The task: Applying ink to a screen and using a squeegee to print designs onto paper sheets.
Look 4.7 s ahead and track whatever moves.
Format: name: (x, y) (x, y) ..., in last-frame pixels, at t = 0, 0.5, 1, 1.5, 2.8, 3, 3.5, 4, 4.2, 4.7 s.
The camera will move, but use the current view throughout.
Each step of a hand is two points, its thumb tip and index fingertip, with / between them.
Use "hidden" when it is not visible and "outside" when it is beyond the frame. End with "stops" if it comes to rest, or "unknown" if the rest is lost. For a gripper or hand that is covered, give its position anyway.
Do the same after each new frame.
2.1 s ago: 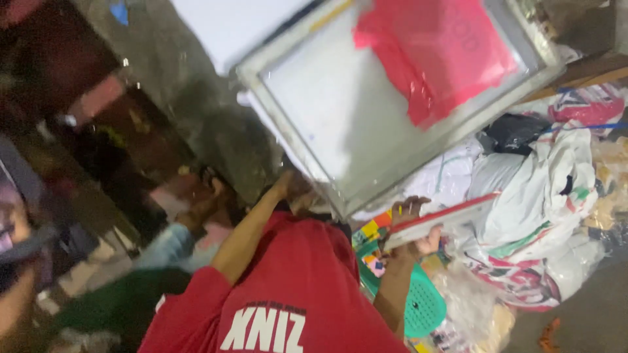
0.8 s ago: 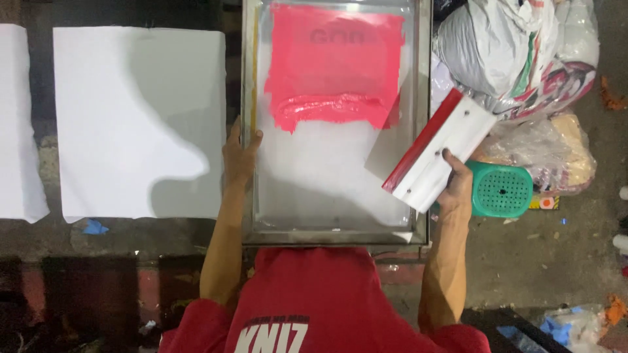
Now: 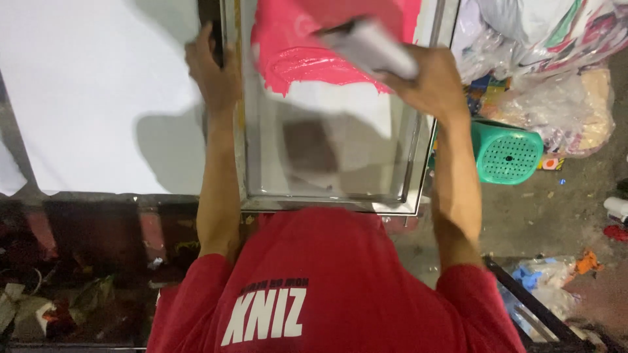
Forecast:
aluminium squeegee with red blade: (368, 47) (331, 41) (324, 71) (326, 52) (325, 104) (325, 151) (334, 74) (330, 76) (328, 102) (328, 161)
left hand: (231, 50)/(216, 27) (291, 49)/(287, 39) (283, 61)/(286, 58) (278, 62)/(278, 55) (278, 110)/(278, 110) (285, 156)/(284, 157) (279, 78)/(284, 80) (277, 74)/(281, 77) (285, 107)/(293, 99) (291, 166)/(289, 165)
right hand: (381, 77)/(392, 67) (363, 54)/(370, 40) (359, 66)/(357, 68) (373, 59)/(368, 54) (369, 109)/(368, 109) (364, 158)/(363, 155) (377, 82)/(376, 79) (373, 81)/(367, 77) (373, 96)/(371, 102) (359, 170)/(359, 157)

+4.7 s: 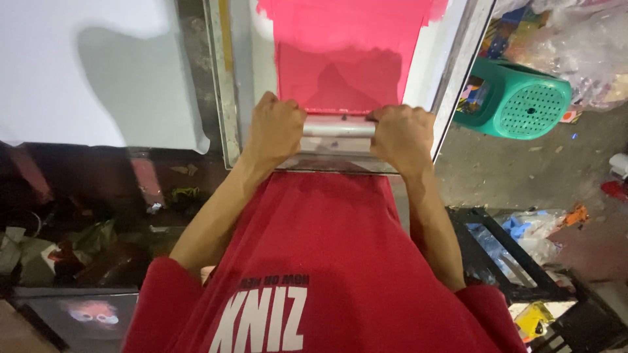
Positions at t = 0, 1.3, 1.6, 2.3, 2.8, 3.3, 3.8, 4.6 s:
aluminium squeegee with red blade: (339, 126) (343, 86) (338, 125) (355, 8) (337, 143) outside (349, 24) (336, 136)
left hand: (294, 129)/(292, 129) (286, 78)/(288, 88) (293, 134)/(292, 124) (297, 25)/(294, 11) (288, 139)/(291, 149) (281, 1)/(286, 2) (278, 28)/(279, 29) (292, 142)/(291, 140)
right hand: (376, 138)/(376, 123) (389, 86)/(383, 79) (376, 137)/(377, 122) (404, 29)/(406, 16) (371, 145)/(370, 144) (411, 6)/outside (401, 39)/(391, 26) (375, 145)/(372, 134)

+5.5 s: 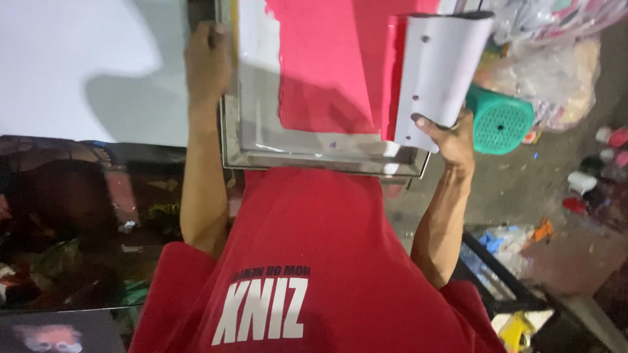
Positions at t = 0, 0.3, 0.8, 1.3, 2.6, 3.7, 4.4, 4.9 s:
metal-framed printing screen with pink ink: (334, 49) (342, 40) (345, 38) (347, 37) outside outside (275, 12) (308, 14)
aluminium squeegee with red blade: (434, 78) (459, 79) (473, 79) (476, 80) (320, 65) (401, 64) (319, 27) (263, 45)
left hand: (217, 26)/(221, 30) (220, 30)/(227, 32) (225, 32)/(235, 44) (225, 30)/(221, 57) (38, 2)/(38, 6) (161, 15)/outside outside (252, 63)/(252, 16)
right hand: (414, 118)/(422, 99) (426, 118)/(433, 100) (440, 119)/(450, 100) (442, 118)/(452, 99) (306, 113)/(316, 95) (375, 102)/(395, 87) (348, 66)/(355, 44) (322, 54)/(324, 55)

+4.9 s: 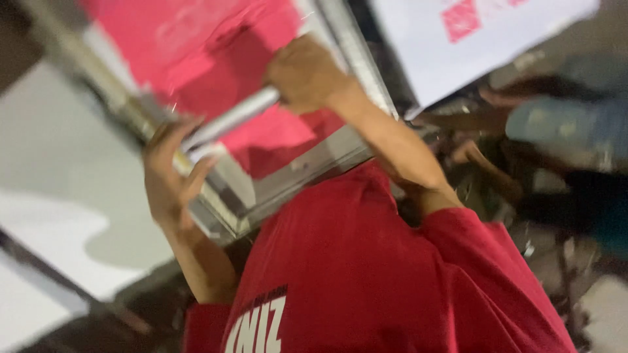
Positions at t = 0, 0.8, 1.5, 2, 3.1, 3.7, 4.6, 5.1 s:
aluminium squeegee with red blade: (240, 116) (237, 28) (244, 46) hidden (303, 172) stops
left hand: (220, 153)/(202, 117) (180, 76)/(182, 75) (194, 71)/(204, 71) unknown
right hand: (284, 96)/(286, 95) (256, 21)/(302, 8) (277, 12)/(284, 23) unknown

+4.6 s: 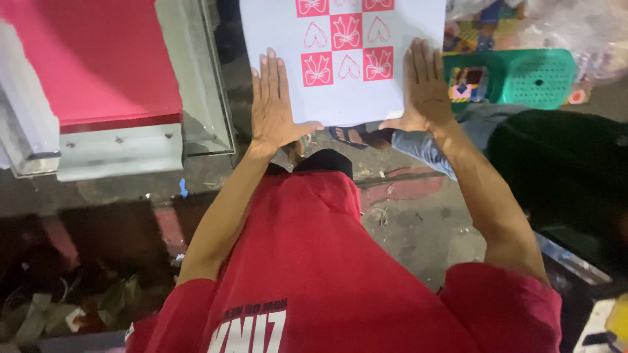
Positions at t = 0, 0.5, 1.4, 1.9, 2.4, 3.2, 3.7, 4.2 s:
aluminium squeegee with red blade: (121, 148) (121, 148) (121, 148) (121, 148) (122, 145) outside (121, 105) outside
left hand: (325, 127)/(280, 63) (325, 131)/(278, 62) (78, 122)/(66, 111) (22, 108)/outside (95, 153)/(98, 145) (35, 15)/(38, 3) (88, 111)/(82, 112) (28, 8)/(29, 11)
right hand: (377, 127)/(408, 53) (380, 126)/(410, 51) (260, 136)/(263, 116) (242, 112)/(247, 92) (152, 145)/(141, 139) outside (164, 101)/(163, 108) (147, 3)/(153, 2)

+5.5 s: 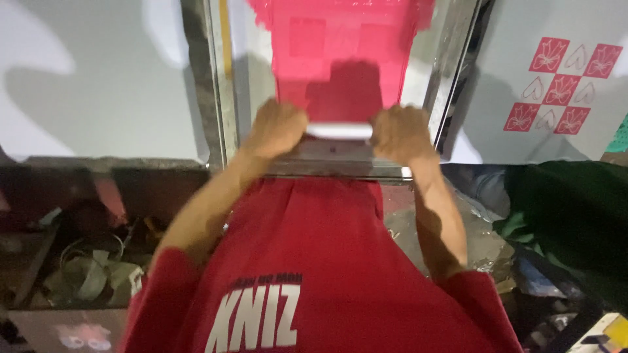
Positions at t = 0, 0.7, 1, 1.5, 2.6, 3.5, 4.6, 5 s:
aluminium squeegee with red blade: (339, 129) (341, 123) (339, 143) (345, 35) (334, 153) (338, 81) (363, 115) (430, 87)
left hand: (299, 137)/(295, 134) (293, 107)/(297, 115) (293, 132)/(291, 143) (276, 24)/(282, 29) (293, 148)/(293, 154) (284, 75)/(287, 81) (274, 90)/(275, 76) (214, 34)/(223, 36)
right hand: (372, 147)/(381, 139) (388, 123)/(370, 117) (388, 144)/(368, 135) (402, 32)/(409, 33) (366, 157)/(369, 155) (380, 89)/(375, 77) (379, 150)/(392, 137) (410, 118)/(424, 93)

